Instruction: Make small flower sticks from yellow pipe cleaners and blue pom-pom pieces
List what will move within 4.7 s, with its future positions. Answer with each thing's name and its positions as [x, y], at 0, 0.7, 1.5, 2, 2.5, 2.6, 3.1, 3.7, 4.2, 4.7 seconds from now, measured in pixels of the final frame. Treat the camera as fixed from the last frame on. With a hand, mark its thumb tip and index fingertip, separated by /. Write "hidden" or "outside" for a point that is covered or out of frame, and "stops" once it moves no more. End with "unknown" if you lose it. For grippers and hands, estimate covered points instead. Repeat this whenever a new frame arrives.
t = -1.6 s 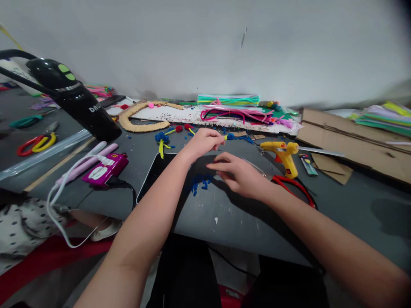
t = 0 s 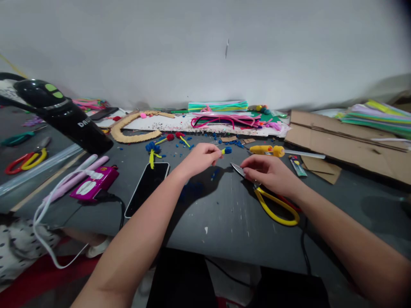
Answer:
yellow pipe cleaner stick with blue flower head: [225, 151] [243, 157] [246, 153] [240, 154] [228, 153] stops
yellow hot glue gun: [270, 151] [270, 151] [270, 151] [270, 151] [268, 152] [269, 149] [265, 156] [262, 157] stops
small blue pom-pom piece: [211, 183] [241, 172] [243, 168] hidden hidden hidden hidden hidden hidden hidden
left hand: [224, 153]/[222, 161] [244, 166]/[234, 171] [246, 162]/[237, 172] [236, 161]/[229, 169] [223, 158]/[220, 164] stops
right hand: [243, 173]/[241, 171] [242, 173]/[242, 175] [244, 169]/[243, 170] [251, 174]/[264, 184] [262, 163]/[271, 168] [262, 162]/[267, 166] [253, 165]/[258, 174] stops

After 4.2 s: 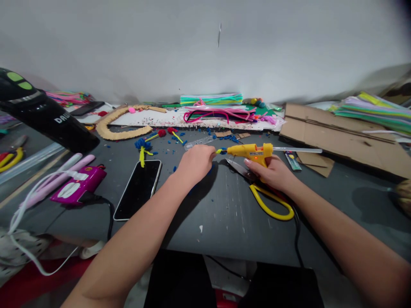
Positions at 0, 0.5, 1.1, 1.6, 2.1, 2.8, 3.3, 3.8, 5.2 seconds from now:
yellow pipe cleaner stick with blue flower head: [222, 151] [222, 152] [221, 152] [221, 151] [221, 151] [221, 147] [223, 140] [230, 140] [236, 161]
yellow hot glue gun: [256, 152] [256, 153] [255, 153] [256, 152] [256, 153] [266, 148] stops
left hand: [214, 154]/[214, 159] [216, 154]/[215, 159] [215, 155]/[215, 160] [216, 156]/[214, 164] [216, 156]/[213, 164] [217, 152]/[213, 162] [223, 147]/[218, 159] [232, 148]/[226, 159] [224, 165]/[226, 170]
right hand: [245, 163]/[251, 171] [245, 162]/[251, 171] [245, 163]/[253, 173] [245, 162]/[252, 171] [245, 162]/[249, 170] [256, 157]/[267, 164] unknown

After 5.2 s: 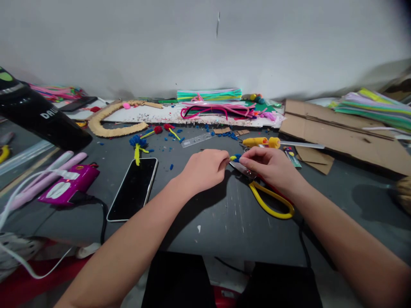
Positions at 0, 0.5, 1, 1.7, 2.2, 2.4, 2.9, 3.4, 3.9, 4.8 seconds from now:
left hand: [223, 163]/[225, 168] [225, 162]/[225, 168] [224, 163]/[225, 168] [226, 164]/[229, 169] [227, 163]/[227, 169] [229, 161]/[228, 168] stops

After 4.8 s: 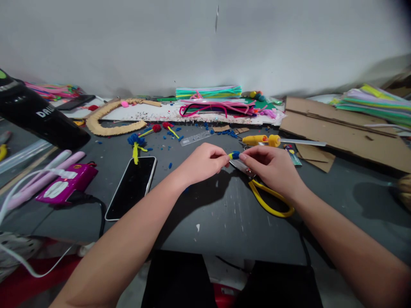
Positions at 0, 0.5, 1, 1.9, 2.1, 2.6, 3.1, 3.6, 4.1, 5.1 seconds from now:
right hand: [239, 157]/[240, 160] [239, 159]/[239, 160] [239, 159]/[238, 162] [246, 154]/[242, 151] [243, 156]/[238, 151] [243, 152]/[238, 155] [255, 144]/[258, 162] [238, 159]/[237, 154] [239, 159]/[237, 155] [253, 144]/[249, 153]

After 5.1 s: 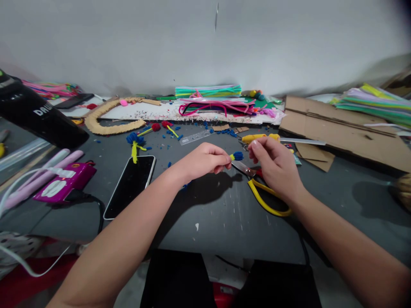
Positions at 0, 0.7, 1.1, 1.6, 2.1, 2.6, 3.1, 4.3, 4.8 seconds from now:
yellow pipe cleaner stick with blue flower head: [236, 157] [231, 150] [233, 151] [234, 154] [234, 156] [233, 154] [235, 154] [230, 150] [205, 139]
left hand: [234, 161]/[231, 170] [229, 154]/[226, 165] [230, 153]/[228, 164] [234, 155]/[228, 164] [234, 156]/[229, 166] [233, 154]/[225, 167] [233, 154]/[225, 167] [225, 153]/[222, 158] [204, 143]/[201, 147]
right hand: [252, 143]/[248, 152] [240, 159]/[236, 147] [241, 156]/[238, 149] [239, 157]/[241, 156] [239, 157]/[244, 159] [239, 157]/[239, 153] [245, 150]/[241, 153] [241, 156]/[239, 152] [194, 184]/[191, 185]

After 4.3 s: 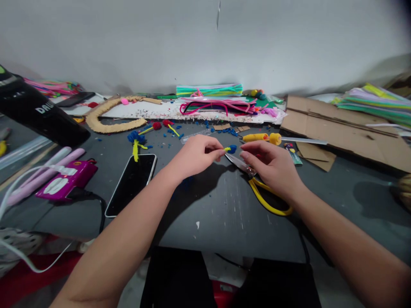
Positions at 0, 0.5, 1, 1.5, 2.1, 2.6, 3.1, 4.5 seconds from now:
yellow pipe cleaner stick with blue flower head: [231, 149] [206, 138] [202, 138] [207, 140] [233, 142] [233, 144] [235, 145] [223, 139]
small blue pom-pom piece: hidden hidden [183, 187] [204, 176] [232, 161] [232, 160] [232, 158] hidden
left hand: [226, 152]/[223, 157] [205, 142]/[202, 146] [201, 143]/[199, 143] [205, 144]/[204, 146] [235, 155]/[228, 163] [234, 156]/[229, 163] [233, 156]/[230, 161] [226, 150]/[220, 155]
right hand: [242, 155]/[240, 151] [195, 182]/[192, 183] [182, 183]/[185, 179] [206, 165]/[208, 167] [233, 160]/[240, 155] [233, 157]/[234, 164] [235, 157]/[234, 162] unknown

